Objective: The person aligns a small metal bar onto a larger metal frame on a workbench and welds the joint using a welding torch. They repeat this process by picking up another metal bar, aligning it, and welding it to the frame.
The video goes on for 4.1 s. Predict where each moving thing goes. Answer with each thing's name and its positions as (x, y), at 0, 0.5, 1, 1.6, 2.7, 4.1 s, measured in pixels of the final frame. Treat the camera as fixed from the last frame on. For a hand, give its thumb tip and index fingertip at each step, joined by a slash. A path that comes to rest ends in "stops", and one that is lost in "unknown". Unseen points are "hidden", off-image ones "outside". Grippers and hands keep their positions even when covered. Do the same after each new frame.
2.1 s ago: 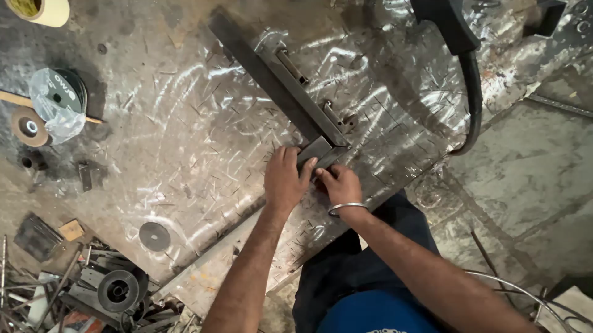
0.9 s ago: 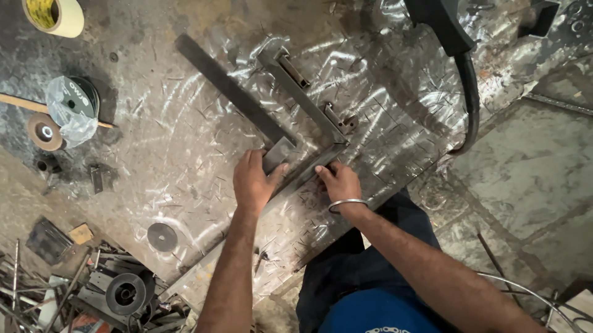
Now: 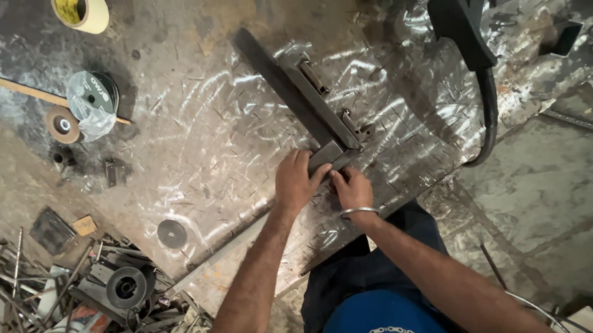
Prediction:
left hand: (329, 166)/(310, 155) (331, 166)/(313, 155) (331, 164)/(315, 153) (331, 165)/(316, 155) (331, 164)/(316, 153) (335, 176)/(313, 141)

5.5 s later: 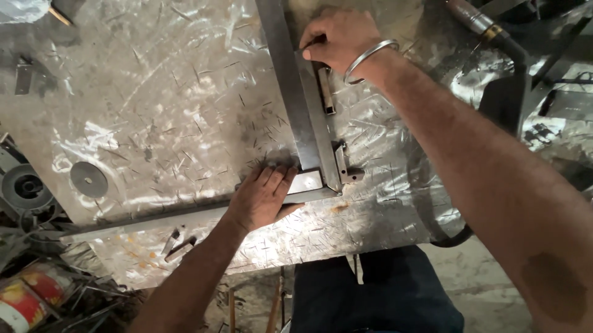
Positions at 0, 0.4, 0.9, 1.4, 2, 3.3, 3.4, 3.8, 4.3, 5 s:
steel try square: (299, 120) (300, 123) (301, 125) (301, 122) (301, 121) (312, 135) stops
right hand: (305, 54)/(306, 46) (308, 59)/(308, 51) (308, 58)/(307, 48) (307, 53)/(306, 44) (308, 53)/(309, 44) (326, 54)/(329, 44) (326, 55)/(328, 45) (325, 55)/(324, 49) stops

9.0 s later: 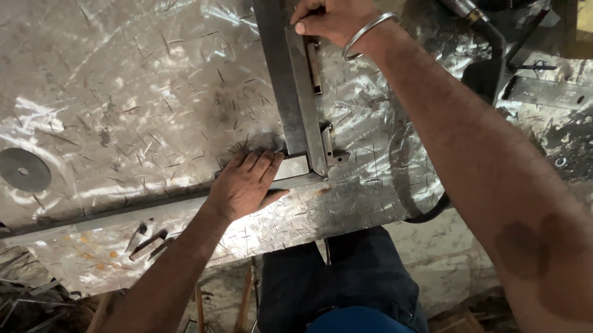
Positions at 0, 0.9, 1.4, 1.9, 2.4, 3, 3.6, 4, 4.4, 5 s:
right hand: (298, 30)/(294, 23) (297, 31)/(295, 21) (300, 29)/(298, 19) (294, 25)/(295, 16) (300, 25)/(298, 17) (299, 23)/(296, 14) (299, 22)/(299, 10) (296, 27)/(293, 17) (295, 25)/(292, 14) (320, 151)/(348, 106)

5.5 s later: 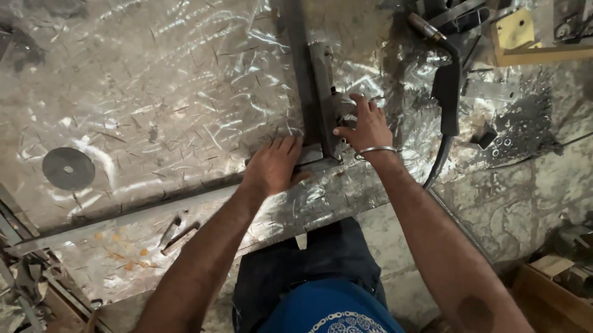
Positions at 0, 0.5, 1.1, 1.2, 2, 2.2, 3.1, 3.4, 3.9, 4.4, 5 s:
steel try square: (309, 107) (243, 74) (280, 21) stops
small metal bar: (180, 239) (180, 239) (180, 239) (180, 239) (180, 239) (180, 239) (295, 232) (322, 250) (323, 286) (333, 300) (325, 285)
left hand: (311, 176)/(299, 135) (250, 138)/(232, 117) (249, 144)/(236, 116) (265, 169)/(251, 140) (217, 216)/(196, 206) (137, 246)/(120, 246) (288, 252)/(294, 252) (305, 281)/(314, 268) (292, 328)/(291, 302) outside (298, 321)/(299, 309)
right hand: (336, 135)/(354, 96) (333, 136)/(350, 98) (340, 133)/(368, 105) (344, 139)/(366, 116) (300, 202)/(302, 175) (298, 211)/(297, 185) (312, 233)/(307, 219) (356, 240)/(342, 235) (354, 289)/(347, 262) (365, 296)/(358, 271) (357, 293)/(351, 266)

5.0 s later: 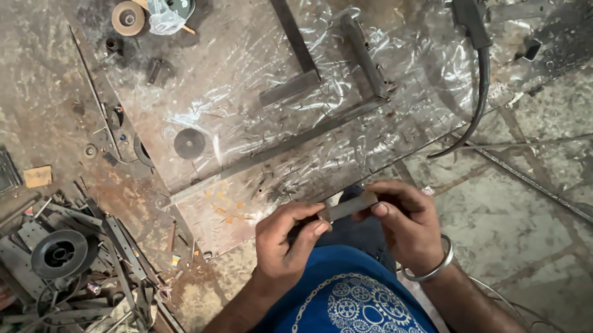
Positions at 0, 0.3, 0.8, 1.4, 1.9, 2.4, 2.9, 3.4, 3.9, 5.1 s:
small metal bar: (348, 207) (357, 208) (350, 203) (363, 169) (364, 139) (357, 126) (355, 125) (354, 124) (351, 126) (344, 130)
black welding torch: (471, 20) (471, 20) (471, 20) hidden hidden hidden hidden hidden hidden (467, 44)
left hand: (321, 222)/(318, 208) (337, 236)/(333, 213) (331, 219)/(324, 199) (360, 169)/(355, 166) (367, 124)/(361, 121) (362, 113)/(361, 108) (355, 114)/(352, 110) (355, 114)/(352, 110) (356, 123)/(352, 109) (348, 127)/(344, 113)
right hand: (378, 209)/(370, 189) (376, 213)/(374, 193) (378, 203)/(374, 183) (373, 169)/(380, 159) (376, 138)/(384, 132) (367, 128)/(377, 124) (362, 125)/(373, 122) (361, 126)/(370, 122) (361, 126)/(369, 123) (457, 59)/(465, 53)

